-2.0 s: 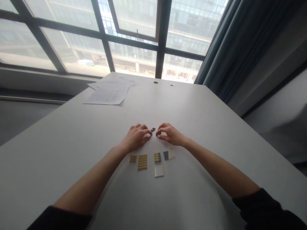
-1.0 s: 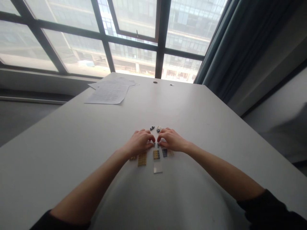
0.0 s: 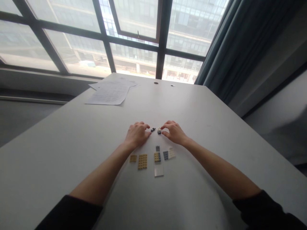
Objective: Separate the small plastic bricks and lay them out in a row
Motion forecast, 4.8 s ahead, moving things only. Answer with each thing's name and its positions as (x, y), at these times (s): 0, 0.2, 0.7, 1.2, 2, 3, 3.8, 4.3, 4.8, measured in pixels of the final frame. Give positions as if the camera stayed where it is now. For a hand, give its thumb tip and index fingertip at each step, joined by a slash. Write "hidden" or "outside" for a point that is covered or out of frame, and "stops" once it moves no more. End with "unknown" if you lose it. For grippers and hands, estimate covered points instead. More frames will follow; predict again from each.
tiny black brick: (152, 130) (153, 130) (147, 134) (154, 141) stops
tiny black brick: (154, 129) (154, 129) (150, 131) (159, 142) stops
small dark gray brick: (159, 133) (159, 133) (159, 133) (159, 133) (159, 133) (157, 136) (157, 139) stops
small white handle piece: (159, 129) (159, 129) (159, 129) (159, 129) (159, 129) hidden (159, 129) (170, 139) (170, 140)
left hand: (151, 132)/(150, 129) (153, 131)/(152, 131) (146, 135)/(147, 135) (153, 140)/(155, 141) (153, 141)/(155, 139) (147, 133)/(149, 134) (136, 135)/(136, 136) (136, 136)/(136, 138) (134, 137)/(134, 138)
right hand: (162, 131)/(160, 130) (155, 128)/(156, 128) (151, 130)/(151, 131) (160, 142)/(159, 142) (165, 134)/(162, 132) (159, 135)/(156, 136) (162, 130)/(158, 128) (172, 141)/(169, 138) (173, 140)/(170, 138)

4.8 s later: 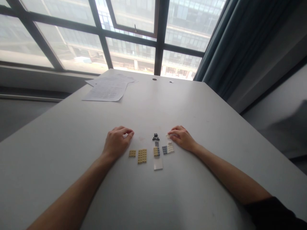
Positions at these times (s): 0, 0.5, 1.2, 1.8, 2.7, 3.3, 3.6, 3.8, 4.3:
gray and white studded plate: (168, 149) (168, 149) (167, 150) (185, 148) (210, 145) stops
white square tile: (158, 164) (158, 164) (158, 164) (158, 164) (158, 164) (203, 160) (215, 156) stops
left hand: (133, 133)/(133, 134) (127, 139)/(127, 139) (125, 145)/(126, 144) stops
right hand: (171, 136)/(168, 134) (178, 140)/(175, 137) (165, 169)/(167, 150) (184, 168)/(183, 152) (183, 170)/(182, 155) (203, 173)/(200, 161) (217, 164)/(212, 156) (217, 164)/(213, 155) (163, 177)/(164, 157)

